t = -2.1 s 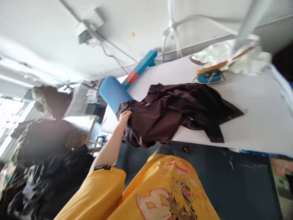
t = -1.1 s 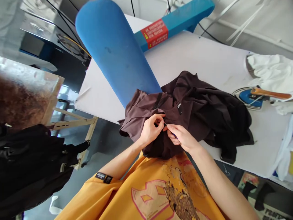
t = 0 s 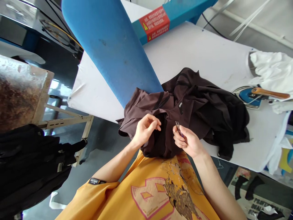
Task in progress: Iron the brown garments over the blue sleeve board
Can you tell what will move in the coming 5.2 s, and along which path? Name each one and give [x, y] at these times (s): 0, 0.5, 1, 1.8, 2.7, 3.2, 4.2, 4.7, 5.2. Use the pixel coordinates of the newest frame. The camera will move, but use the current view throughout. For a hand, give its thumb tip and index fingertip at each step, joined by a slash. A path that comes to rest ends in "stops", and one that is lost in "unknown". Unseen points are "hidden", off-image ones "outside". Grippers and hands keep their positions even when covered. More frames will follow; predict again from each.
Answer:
dark brown garment: [187, 114] [191, 124] [195, 125] [190, 129] [178, 121] [180, 119] [184, 118] [178, 116] [179, 115]
small thread snips: [179, 130] [192, 139] [202, 148] [183, 138] [160, 113] [160, 106] [158, 104] [160, 120] [160, 112]
left hand: [159, 121]/[157, 123] [122, 138]/[124, 133] [161, 114]/[161, 116] [152, 125]/[151, 128] [146, 106]/[145, 110] [147, 116]/[149, 117] [152, 113]/[153, 114] [151, 117]/[152, 117] [152, 114]/[154, 115]
right hand: [179, 126]/[174, 132] [192, 136]/[186, 139] [203, 145]/[194, 146] [180, 135]/[173, 136] [158, 115]/[159, 117] [156, 108]/[156, 109] [155, 107]/[158, 110] [159, 120]/[160, 125] [160, 115]/[158, 119]

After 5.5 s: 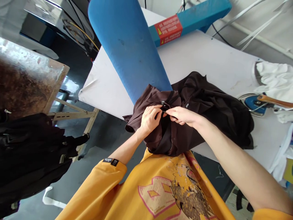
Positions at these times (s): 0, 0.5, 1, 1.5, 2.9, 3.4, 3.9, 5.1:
dark brown garment: [189, 111] [189, 109] [188, 109] [188, 109] [193, 122] [198, 124] [195, 121] [187, 116]
small thread snips: [166, 110] [165, 111] [165, 111] [172, 118] [202, 135] [214, 142] [207, 139] [173, 111]
left hand: [161, 111]/[162, 113] [161, 112]/[162, 114] [161, 112]/[162, 114] [159, 114]/[159, 115] [169, 123]/[169, 120] [119, 109]/[121, 103] [156, 109]/[158, 107] [146, 105]/[147, 107]
right hand: [167, 111]/[165, 117] [164, 111]/[166, 117] [164, 111]/[165, 116] [164, 113]/[166, 119] [201, 130]/[193, 132] [214, 138]/[205, 138] [208, 135]/[198, 135] [165, 114]/[164, 110]

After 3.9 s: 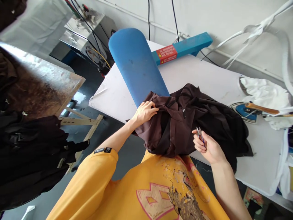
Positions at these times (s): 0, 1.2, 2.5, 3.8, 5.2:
dark brown garment: [190, 122] [183, 117] [185, 118] [184, 119] [186, 119]
small thread snips: [200, 135] [169, 111] [157, 102] [156, 110] [163, 120]
left hand: [156, 112]/[158, 110] [148, 107]/[149, 109] [151, 108]/[152, 110] [151, 113]/[151, 114] [154, 112]/[154, 110]
right hand: [200, 131]/[193, 133] [163, 113]/[163, 111] [155, 103]/[156, 104] [155, 109]/[155, 115] [162, 118]/[162, 125]

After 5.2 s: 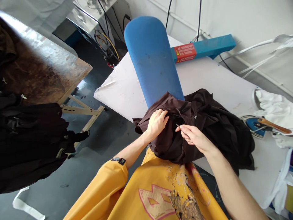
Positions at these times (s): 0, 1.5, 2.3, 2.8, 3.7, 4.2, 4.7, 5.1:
dark brown garment: [196, 125] [194, 125] [195, 128] [195, 128] [195, 128] [195, 128] [199, 133] [197, 134]
small thread snips: [179, 127] [182, 127] [237, 202] hidden hidden hidden hidden hidden
left hand: [168, 115]/[168, 114] [148, 127]/[147, 130] [146, 148]/[144, 147] [163, 167]/[159, 161] [161, 179]/[159, 175] [143, 160]/[141, 158] [149, 110]/[147, 113] [149, 105]/[147, 109]
right hand: [180, 126]/[176, 132] [184, 127]/[180, 133] [240, 194]/[230, 190] unknown

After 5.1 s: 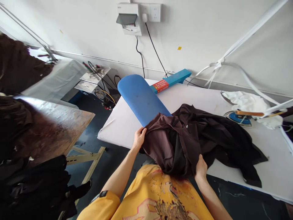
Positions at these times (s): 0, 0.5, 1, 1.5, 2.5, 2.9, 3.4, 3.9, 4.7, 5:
left hand: [146, 128]/[146, 132] [148, 122]/[146, 126] [154, 123]/[154, 124] [164, 131]/[164, 130] [170, 153]/[177, 152] [149, 137]/[150, 133] [148, 129]/[147, 129] [175, 148]/[176, 147] [178, 137]/[180, 136] [173, 145]/[179, 141]

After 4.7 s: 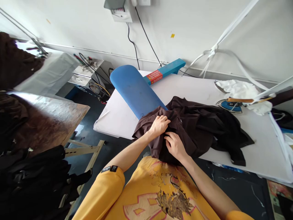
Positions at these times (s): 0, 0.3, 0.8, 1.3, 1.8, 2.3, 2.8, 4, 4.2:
dark brown garment: [189, 128] [189, 128] [188, 127] [184, 125] [182, 125] [186, 126] [187, 123] [178, 123] [179, 122]
left hand: [167, 124]/[170, 123] [163, 131]/[169, 127] [161, 130]/[167, 125] [162, 133]/[168, 127] [174, 131]/[176, 124] [171, 138]/[178, 132] [169, 140]/[176, 135] [138, 118]/[138, 123] [138, 120]/[137, 124]
right hand: [167, 139]/[162, 138] [175, 134]/[170, 130] [167, 134]/[166, 126] [173, 139]/[171, 130] [182, 141]/[186, 143] [194, 146]/[193, 155] [184, 131]/[179, 126] [153, 137]/[150, 126] [147, 138]/[144, 128]

